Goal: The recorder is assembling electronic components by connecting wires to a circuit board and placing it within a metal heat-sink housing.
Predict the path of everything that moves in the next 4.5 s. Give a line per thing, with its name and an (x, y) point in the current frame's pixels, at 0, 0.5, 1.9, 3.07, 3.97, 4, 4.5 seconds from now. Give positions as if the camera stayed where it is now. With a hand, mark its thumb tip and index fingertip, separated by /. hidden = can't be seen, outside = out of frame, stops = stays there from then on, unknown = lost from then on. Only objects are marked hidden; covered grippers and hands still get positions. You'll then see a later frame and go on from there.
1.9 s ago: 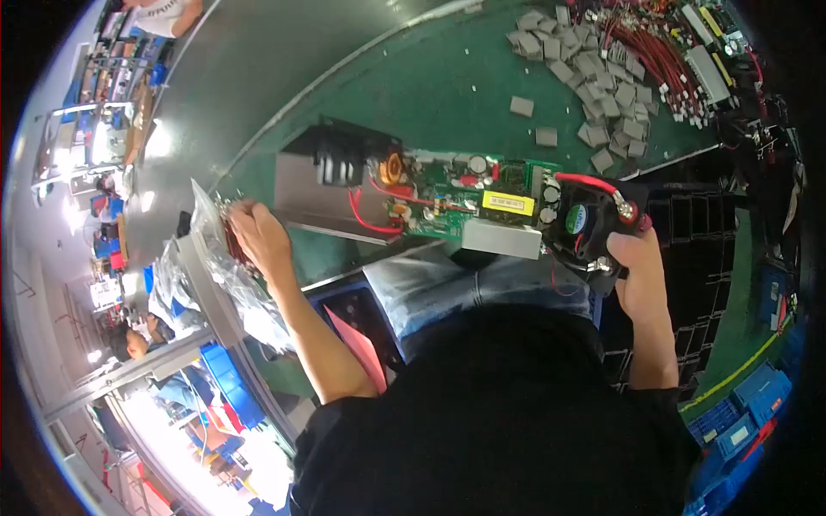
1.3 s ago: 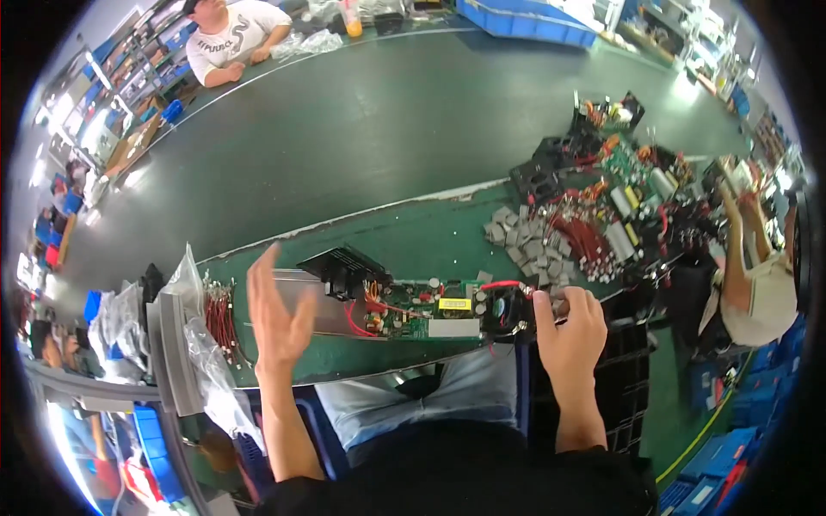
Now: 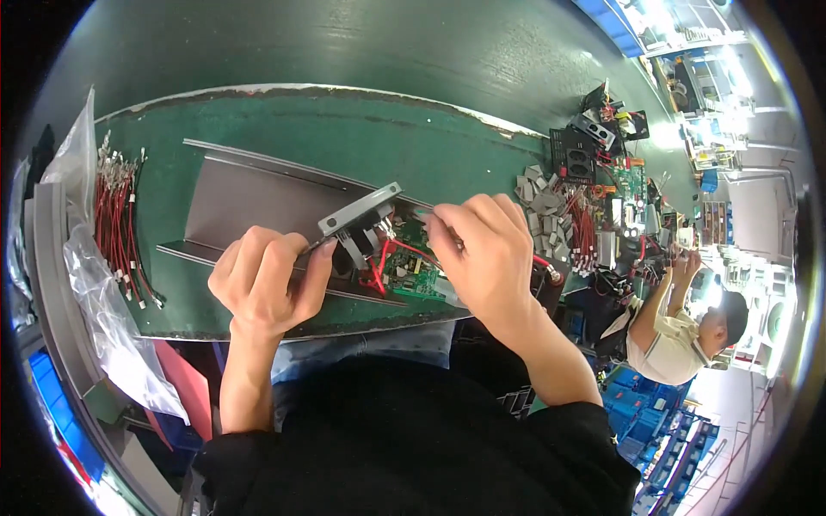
right hand: (434, 221)/(439, 214) (437, 221)/(437, 215) (434, 218)/(428, 207) (441, 237)/(431, 223) (449, 238)/(448, 210) (450, 233)/(451, 208) (432, 229)/(433, 226)

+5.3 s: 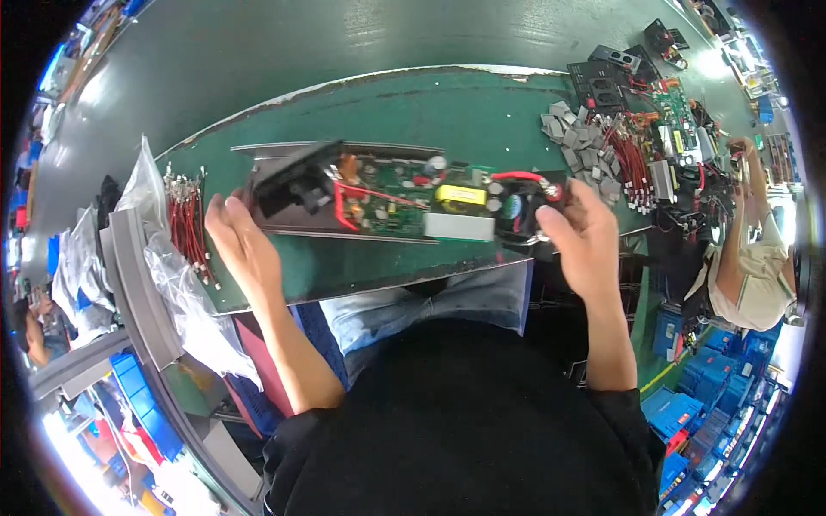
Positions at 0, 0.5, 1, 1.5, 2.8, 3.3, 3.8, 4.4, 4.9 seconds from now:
green circuit board with fan and black end panel: (419, 196) (398, 192) (397, 190) (403, 192) outside outside outside outside hidden
gray metal heat-sink housing: (310, 217) (289, 192) (265, 182) (317, 176) outside stops
green circuit board with fan and black socket panel: (666, 43) (666, 43) (666, 43) (666, 43) (666, 43) (666, 43) (666, 43) outside (434, 94)
left hand: (232, 202)/(220, 195) (229, 205)/(190, 213) (370, 159)/(368, 128) (293, 193)/(275, 195) (346, 244)/(341, 233) (346, 226)/(342, 220) (345, 231)/(347, 223) (365, 245)/(370, 228) (324, 292)/(320, 287)
right hand: (544, 211)/(546, 181) (529, 206)/(555, 175) (407, 247)/(436, 179) (511, 235)/(488, 229) outside (687, 278)/(673, 246) (579, 73)/(577, 70) outside (493, 132)/(472, 105)

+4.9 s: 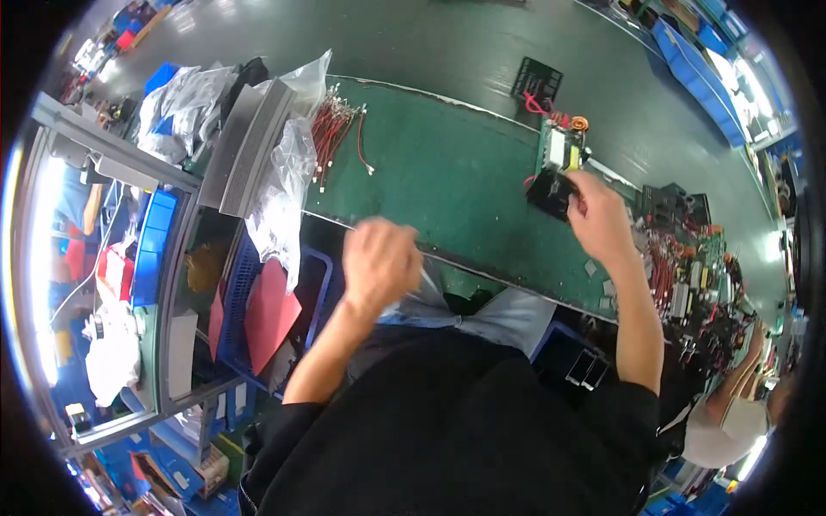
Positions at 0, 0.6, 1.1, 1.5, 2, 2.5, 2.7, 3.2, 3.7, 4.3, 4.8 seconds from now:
green circuit board with fan and black socket panel: (559, 148) (560, 177) (565, 174) (601, 163) (663, 241) (612, 321) (582, 333) (550, 310) (556, 308) (567, 298) (572, 293)
gray metal heat-sink housing: (256, 148) (244, 139) (447, 189) (461, 183) (497, 182) stops
left hand: (408, 241)/(412, 233) (207, 145)/(199, 138) (435, 141)/(442, 135) (442, 188)/(412, 157) (447, 238)/(544, 206) (477, 170)/(485, 160) (481, 171)/(483, 160) (471, 159)/(472, 151) (435, 147)/(453, 139) (442, 166)/(433, 146) (430, 172)/(422, 155)
right hand: (576, 198)/(571, 173) (588, 205)/(562, 209) (585, 214)/(575, 209) (639, 245)/(618, 217) (659, 348)/(623, 279) (594, 399)/(585, 345) (572, 408)/(566, 355) (546, 398)/(541, 355) (546, 400)/(538, 358) (538, 402)/(532, 362) (533, 403)/(524, 359)

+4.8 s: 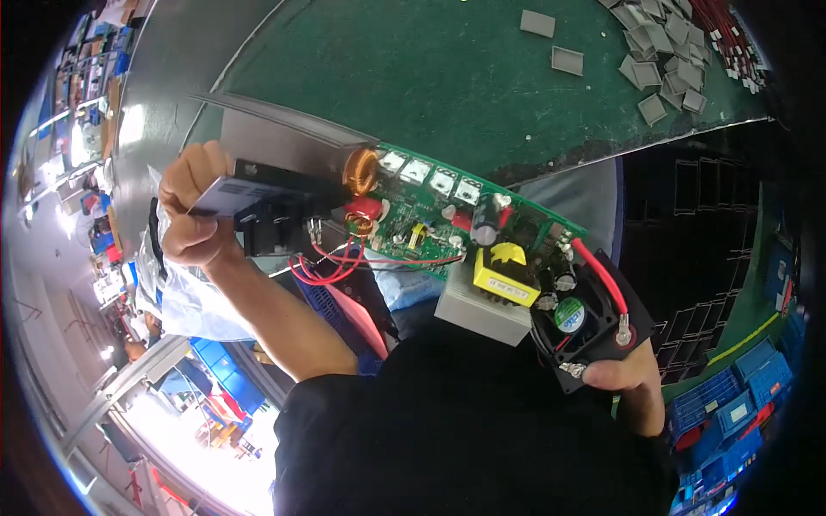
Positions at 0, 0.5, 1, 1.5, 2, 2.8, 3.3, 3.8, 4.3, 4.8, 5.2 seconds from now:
green circuit board with fan and black socket panel: (471, 245) (459, 239) (441, 187) (450, 170) (438, 189) (432, 180) (426, 176) (433, 159) (408, 127) (380, 132) (380, 136)
gray metal heat-sink housing: (277, 142) (277, 142) (277, 142) (277, 142) (277, 142) (277, 142) (277, 142) (261, 143) (303, 138) stops
left hand: (205, 223)/(193, 211) (182, 140)/(180, 140) (208, 148)/(199, 140) (202, 198)/(206, 197) (310, 221)/(309, 251) (300, 217)/(305, 243) (292, 193)/(297, 221) (197, 146)/(200, 155) (213, 188)/(227, 182) (208, 151)/(214, 163) (219, 186)/(209, 198)
right hand: (588, 377)/(572, 275) (568, 396)/(564, 288) (548, 343)/(540, 275) (556, 293)/(564, 246) (552, 312)/(557, 277) (553, 305)/(553, 270) (552, 306)/(553, 268) (548, 290)/(543, 254) (520, 162)/(534, 156) outside outside

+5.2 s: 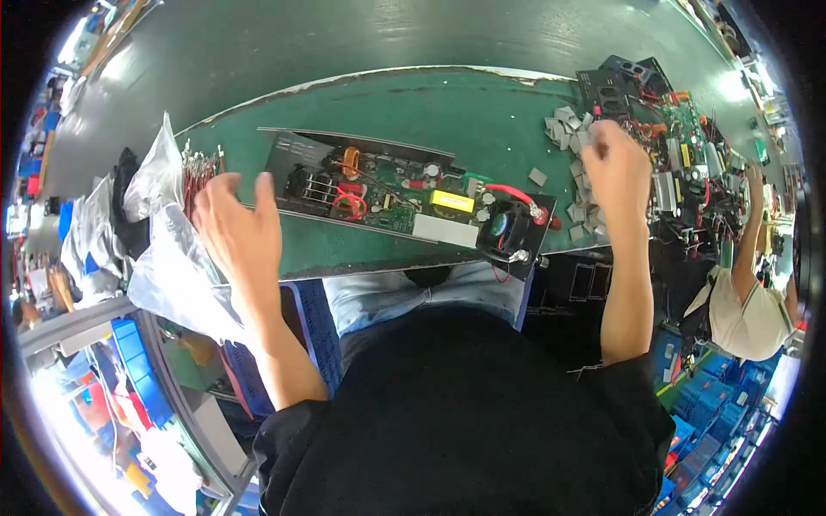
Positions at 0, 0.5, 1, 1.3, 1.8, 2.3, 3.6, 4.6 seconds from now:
gray metal heat-sink housing: (342, 178) (342, 178) (327, 175) (331, 175) (327, 175) (321, 175) (353, 180) (350, 182)
small gray insulating pad: (589, 137) (421, 189) (370, 152) (374, 156) (373, 157) (374, 157) hidden hidden
small gray insulating pad: (537, 177) (537, 177) (537, 177) (537, 177) (537, 177) (537, 177) (537, 176) (545, 197)
left hand: (271, 179)/(246, 184) (389, 220)/(383, 212) (298, 198)/(292, 190) (302, 200)/(294, 190) (304, 202)/(297, 192) (303, 203)/(297, 192) (324, 187)/(349, 159) (359, 168)/(375, 145)
right hand: (594, 142)/(594, 134) (442, 195)/(434, 185) (386, 157)/(383, 152) (388, 163)/(381, 159) (385, 165)/(377, 157) (396, 170)/(379, 159) (549, 179)/(556, 170) (560, 204)/(563, 193)

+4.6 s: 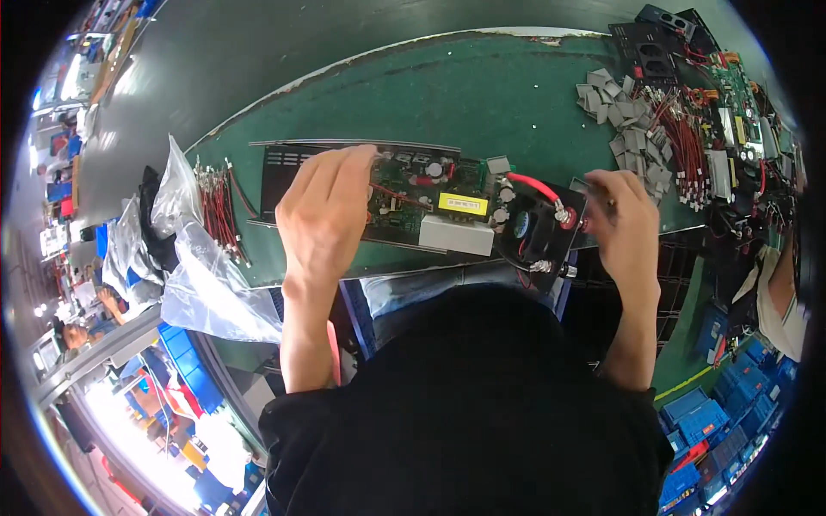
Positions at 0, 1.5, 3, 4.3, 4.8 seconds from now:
gray metal heat-sink housing: (348, 191) (349, 193) (329, 194) (290, 185) (290, 184)
small gray insulating pad: (580, 186) (584, 181) (510, 276) (346, 177) (349, 174)
left hand: (359, 172)/(369, 147) (365, 171)/(384, 154) (481, 315)/(484, 278) (355, 226)/(340, 215) (354, 229)/(340, 215)
right hand: (599, 191)/(602, 178) (590, 195)/(593, 184) (556, 270)/(548, 259) (426, 169)/(413, 161) (427, 168)/(415, 162)

